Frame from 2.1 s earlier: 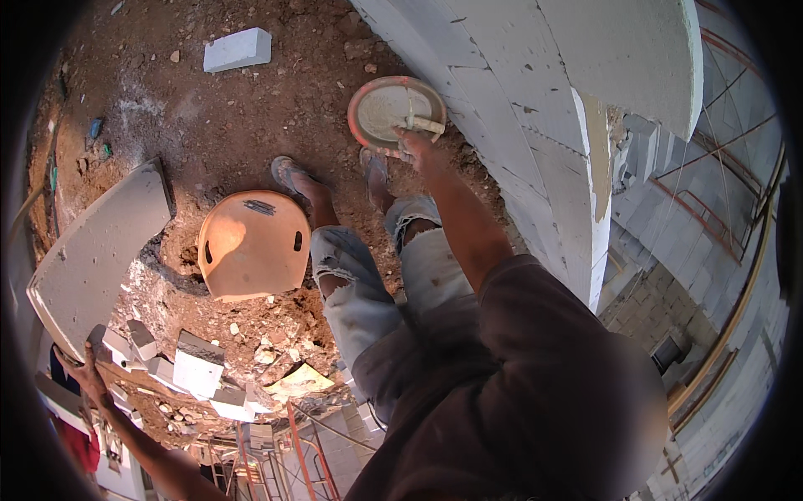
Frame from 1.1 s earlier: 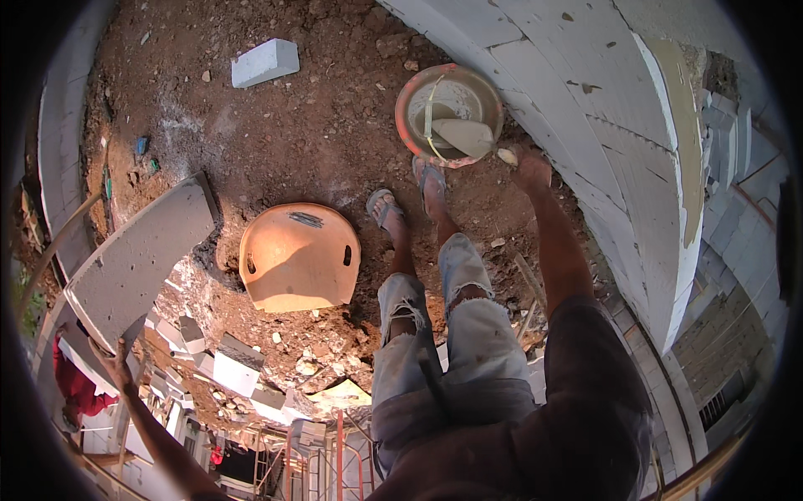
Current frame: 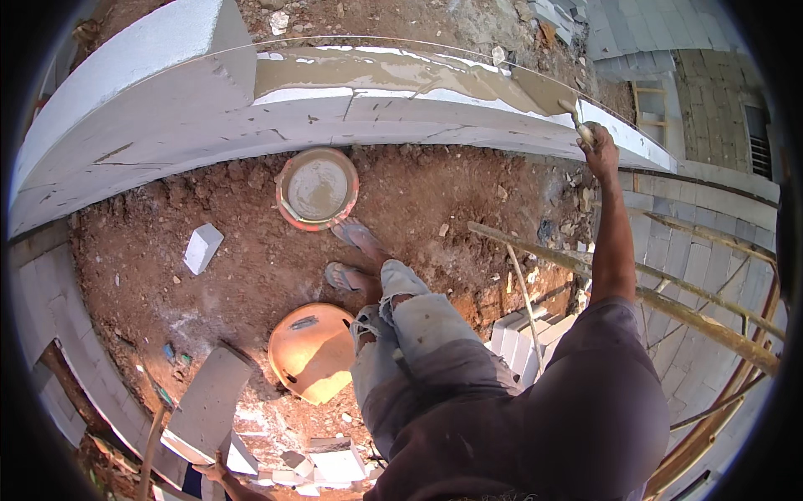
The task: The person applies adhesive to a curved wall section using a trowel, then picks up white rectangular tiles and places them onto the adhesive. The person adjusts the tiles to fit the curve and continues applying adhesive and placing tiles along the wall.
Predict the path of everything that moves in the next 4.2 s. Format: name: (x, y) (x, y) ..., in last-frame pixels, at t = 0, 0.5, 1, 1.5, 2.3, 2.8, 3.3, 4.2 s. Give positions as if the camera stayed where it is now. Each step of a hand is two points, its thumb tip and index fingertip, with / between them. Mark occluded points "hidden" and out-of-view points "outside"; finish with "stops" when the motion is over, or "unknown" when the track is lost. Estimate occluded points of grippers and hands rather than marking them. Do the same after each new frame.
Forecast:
mortar trowel: (558, 101) (581, 112) (543, 76) (359, 181) (363, 183) (553, 125) (607, 120) (606, 114)
left hand: (215, 450)/(184, 461) (213, 451)/(185, 462) (213, 448)/(188, 463) (219, 459)/(197, 473) (214, 453)/(189, 465) (206, 436)/(184, 454) (199, 437)/(174, 454) (209, 447)/(185, 464)
right hand: (580, 141)/(586, 126) (594, 153)/(602, 138) (567, 115)/(571, 99) (409, 190)/(400, 171) (403, 187)/(393, 173) (580, 172)/(576, 155) (615, 160)/(622, 147) (610, 156)/(616, 142)

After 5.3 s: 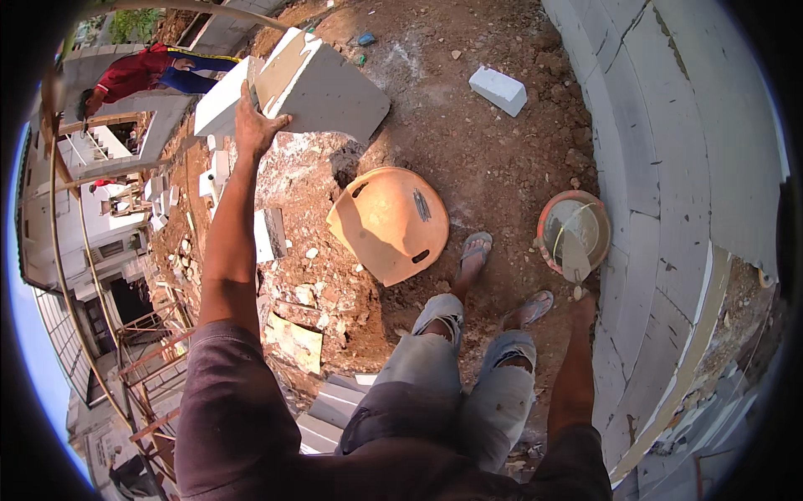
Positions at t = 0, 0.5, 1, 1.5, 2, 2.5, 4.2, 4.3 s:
large white rectangular block: (316, 88) (312, 85) (300, 119) (312, 156) (252, 165) (725, 285) hidden (717, 448)
left hand: (289, 117)/(242, 83) (297, 120)/(234, 96) (292, 158)/(251, 142) (291, 162)/(287, 155) (265, 155)/(290, 139) (642, 277)/(669, 296) (453, 331)/(456, 324) (424, 335)/(428, 332)
right hand: (572, 301)/(582, 294) (573, 267)/(586, 262) (378, 113)/(368, 63) (343, 170)/(349, 118) (249, 219)/(276, 90) unknown

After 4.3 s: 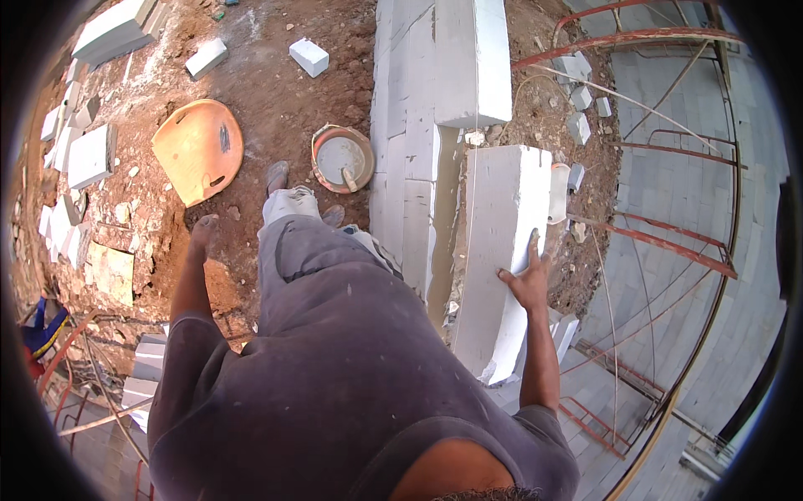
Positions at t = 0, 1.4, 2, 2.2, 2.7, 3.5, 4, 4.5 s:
large white rectangular block: (503, 257) (476, 213) (474, 213) (473, 212) (461, 222) (486, 247) (470, 244) (476, 234)
left hand: (218, 213)/(221, 215) (221, 210)/(222, 211) (228, 202)/(229, 204) (232, 201)/(230, 204) (463, 128)/(481, 102) (476, 124)/(497, 99) (475, 125)/(498, 99) (491, 94)/(493, 67)
right hand: (501, 274)/(541, 232) (464, 234)/(502, 194) (463, 232)/(500, 193) (458, 232)/(498, 197) (440, 343)/(483, 322) (445, 336)/(484, 317) (476, 359)/(486, 356) (454, 339)/(452, 324)

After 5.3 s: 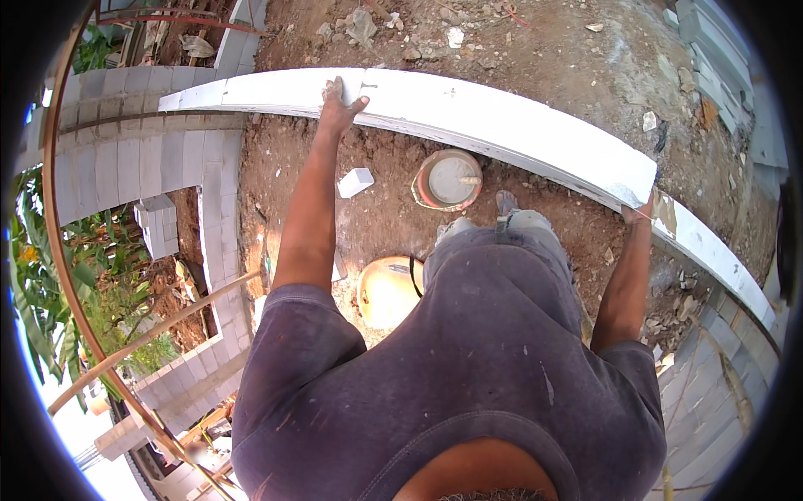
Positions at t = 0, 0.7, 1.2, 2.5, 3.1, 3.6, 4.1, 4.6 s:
large white rectangular block: (517, 125) (539, 132) (529, 131) (494, 105) (472, 122) (498, 111) (512, 123) (512, 123)
left hand: (368, 99)/(335, 78) (352, 106)/(327, 83) (354, 105)/(329, 83) (365, 110)/(335, 88) (377, 103)/(346, 79) (386, 90)/(357, 68) (424, 248)/(417, 249) (449, 291)/(434, 286)
right hand: (641, 179)/(631, 169) (642, 165)/(625, 155) (640, 173)/(625, 163) (543, 111)/(556, 44) (459, 115)/(447, 68) (462, 117)/(461, 76) (511, 227)/(511, 203) (455, 194)/(462, 185)

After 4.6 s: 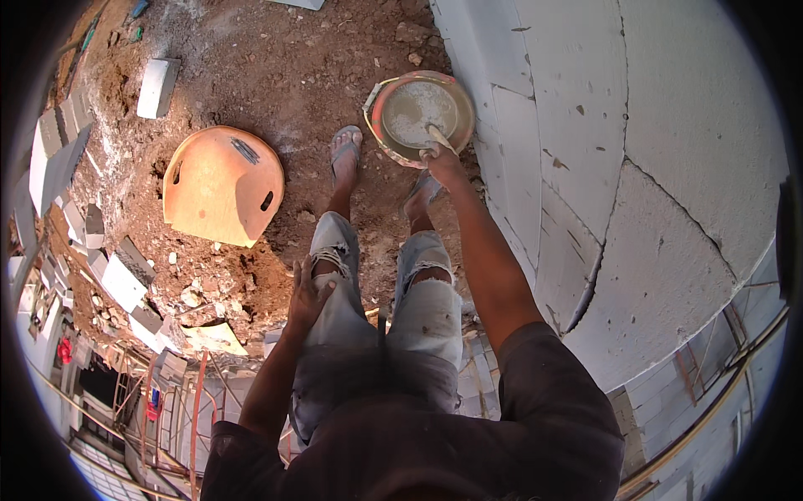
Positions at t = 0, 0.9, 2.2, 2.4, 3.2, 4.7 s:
orange mortar bucket: (420, 118) (429, 127) (488, 342) (483, 349) (454, 348) (411, 358)
left hand: (332, 286)/(308, 257) (286, 254)/(267, 223) (428, 202)/(420, 179) (468, 225)/(460, 202) (546, 301)/(545, 287) (477, 405)/(478, 399)
right hand: (421, 152)/(431, 142) (416, 134)/(412, 139) (495, 344)/(489, 347) (486, 354)/(481, 357) (444, 357)/(444, 357) (418, 360)/(421, 353)

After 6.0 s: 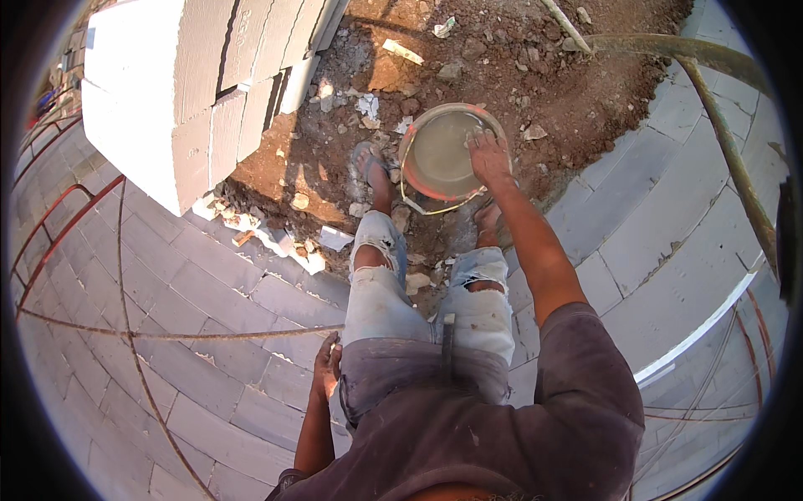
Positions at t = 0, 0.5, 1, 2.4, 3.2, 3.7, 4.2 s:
mortar trowel: (474, 140) (476, 172) (561, 254) (694, 361) (742, 306) (739, 321) (472, 168)
left hand: (340, 346)/(339, 335) (350, 349)/(347, 338) (357, 284)/(360, 282) (350, 236)/(355, 226) (344, 280)/(347, 279) (343, 285)/(341, 271) (357, 356)/(361, 347)
right hand: (475, 153)/(472, 138) (501, 206)/(509, 193) (561, 314)/(570, 292) (662, 376)/(670, 378) (714, 322)/(718, 323) (693, 340)/(707, 347) (495, 200)/(501, 189)

